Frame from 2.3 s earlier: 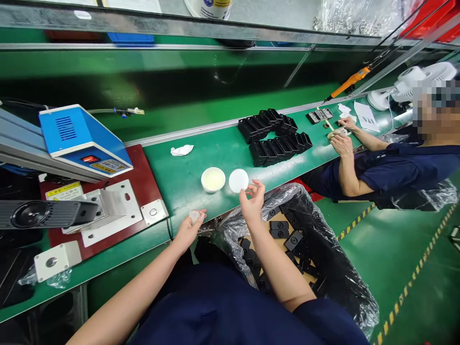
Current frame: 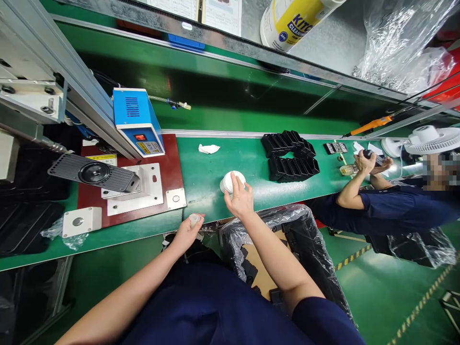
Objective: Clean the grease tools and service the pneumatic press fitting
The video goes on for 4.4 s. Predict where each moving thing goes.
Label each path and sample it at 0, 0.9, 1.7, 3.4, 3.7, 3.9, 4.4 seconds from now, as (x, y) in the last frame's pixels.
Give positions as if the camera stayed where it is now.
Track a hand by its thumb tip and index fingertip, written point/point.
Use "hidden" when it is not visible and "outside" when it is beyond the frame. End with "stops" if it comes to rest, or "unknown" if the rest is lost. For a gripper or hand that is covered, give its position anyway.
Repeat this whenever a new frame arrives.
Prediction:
small white grease tub: (227, 187) (230, 184) (315, 24) hidden hidden hidden hidden
flat white grease tub lid: (234, 181) (233, 180) outside hidden hidden hidden hidden
translucent plastic grease syringe: (194, 220) hidden outside hidden hidden hidden outside
right hand: (226, 191)/(232, 173) (227, 198)/(244, 179) unknown

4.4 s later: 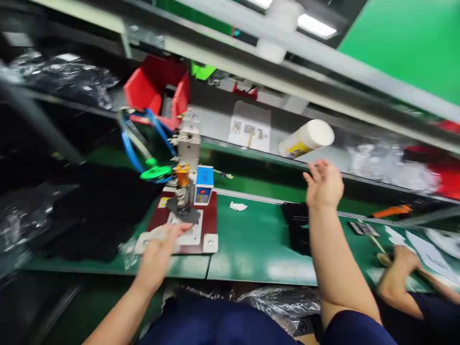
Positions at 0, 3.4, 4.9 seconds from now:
yellow and white kitchen wipes canister: (303, 141) (268, 242) (262, 248)
white wipes canister lid: (321, 133) (276, 237) (272, 242)
left hand: (185, 231)/(192, 236) (272, 257)/(271, 231) (273, 258)/(275, 239)
right hand: (325, 167)/(318, 163) (302, 242)/(296, 237) (288, 244)/(285, 236)

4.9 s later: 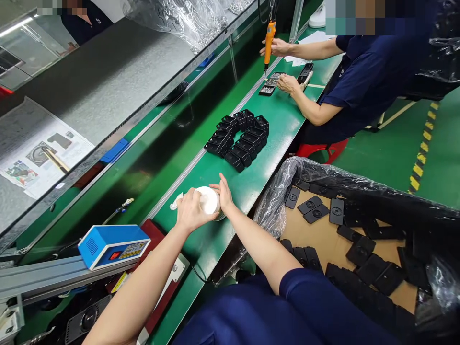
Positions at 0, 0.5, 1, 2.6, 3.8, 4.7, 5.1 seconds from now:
yellow and white kitchen wipes canister: (212, 207) (214, 210) (215, 213) (220, 221) (208, 234) (197, 236) (197, 233)
white wipes canister lid: (207, 200) (208, 205) (209, 204) (216, 213) (201, 228) (200, 229) (200, 223)
left hand: (216, 212)/(203, 197) (215, 221)/(205, 203) (218, 217)/(206, 201) (226, 227)/(212, 210) (209, 238)/(188, 226) (214, 241)/(195, 241) (213, 239)/(192, 239)
right hand: (222, 180)/(220, 174) (221, 179)/(216, 173) (221, 186)/(220, 178) (228, 192)/(229, 181) (211, 192)/(207, 188) (176, 212)/(185, 213) (182, 201)/(188, 202)

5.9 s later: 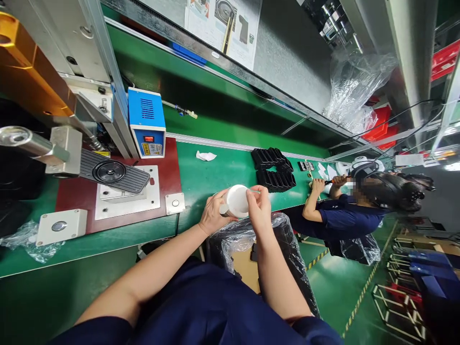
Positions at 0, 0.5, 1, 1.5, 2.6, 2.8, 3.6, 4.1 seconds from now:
translucent plastic grease syringe: (224, 209) (208, 212) (206, 212) (205, 213) (228, 201) (227, 194) (237, 235) (242, 243)
yellow and white kitchen wipes canister: (229, 203) (233, 204) (233, 210) (225, 203) (238, 206) (234, 224) (232, 283) (233, 293)
white wipes canister lid: (239, 200) (242, 201) (242, 201) (235, 198) (253, 201) (257, 221) (261, 277) (265, 287)
left hand: (238, 222)/(225, 205) (231, 214)/(218, 207) (237, 217)/(234, 211) (217, 210)/(214, 217) (236, 219)/(230, 199) (238, 208)/(230, 206) (249, 252)/(234, 249) (255, 259)/(237, 259)
right hand: (250, 192)/(252, 191) (257, 200)/(249, 195) (272, 196)/(266, 191) (225, 206)/(233, 181) (243, 210)/(262, 182) (253, 222)/(268, 193) (276, 317)/(279, 236) (273, 311)/(276, 244)

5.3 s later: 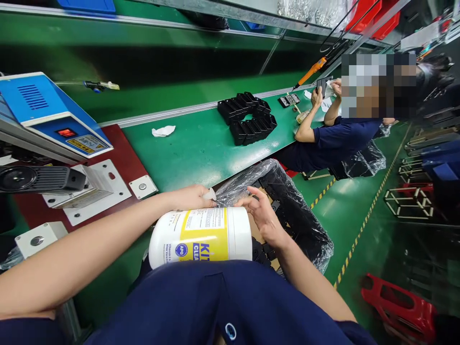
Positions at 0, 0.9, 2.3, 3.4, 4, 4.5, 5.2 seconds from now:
translucent plastic grease syringe: (209, 195) (214, 202) (189, 189) (191, 189) (189, 190) (192, 186) (212, 191)
yellow and white kitchen wipes canister: (199, 239) (194, 244) (181, 227) (185, 232) (184, 229) (182, 228) (178, 238)
white wipes canister lid: (241, 235) (232, 238) (213, 210) (216, 213) (215, 210) (213, 211) (211, 228)
left hand: (219, 210)/(205, 211) (222, 213)/(210, 214) (204, 195)/(196, 203) (205, 196)/(196, 204) (204, 195)/(193, 203) (205, 194)/(196, 200) (219, 204)/(212, 207)
right hand: (258, 230)/(244, 192) (234, 221)/(230, 204) (216, 239)/(218, 176) (220, 242)/(213, 181) (226, 233)/(213, 179) (216, 239)/(207, 179) (206, 260)/(205, 202)

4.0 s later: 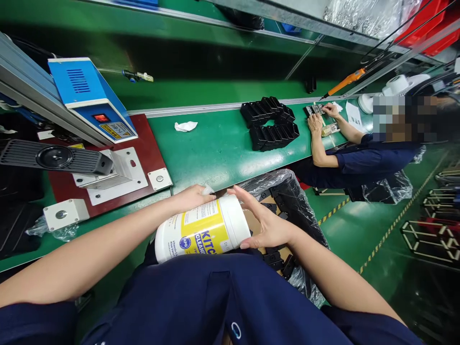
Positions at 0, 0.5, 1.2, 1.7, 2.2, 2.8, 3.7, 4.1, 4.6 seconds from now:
translucent plastic grease syringe: (207, 191) (210, 187) (231, 197) (229, 194) (217, 194) (202, 180) (187, 123) (162, 164) (151, 175)
yellow and white kitchen wipes canister: (199, 232) (197, 231) (195, 242) (197, 232) (184, 235) (177, 231) (207, 184) (209, 163) (209, 163)
white wipes canister lid: (235, 220) (233, 222) (233, 241) (233, 226) (279, 244) (240, 167) (238, 157) stops
white wet wipe: hidden hidden hidden hidden (214, 227) (196, 222) (217, 181) (218, 160) (239, 136)
left hand: (220, 198)/(208, 205) (222, 198)/(212, 203) (237, 213)/(229, 214) (235, 206)/(231, 210) (232, 207)/(222, 207) (216, 189)/(197, 193) (201, 131)/(197, 145) (180, 159)/(184, 178) (182, 174)/(173, 187)
right hand: (243, 247)/(235, 186) (232, 251)/(231, 186) (222, 272)/(228, 211) (225, 257)/(232, 194) (260, 258)/(267, 211) (261, 164)/(244, 163) (229, 186)/(227, 183) (226, 161)/(228, 160) (263, 123)/(257, 121)

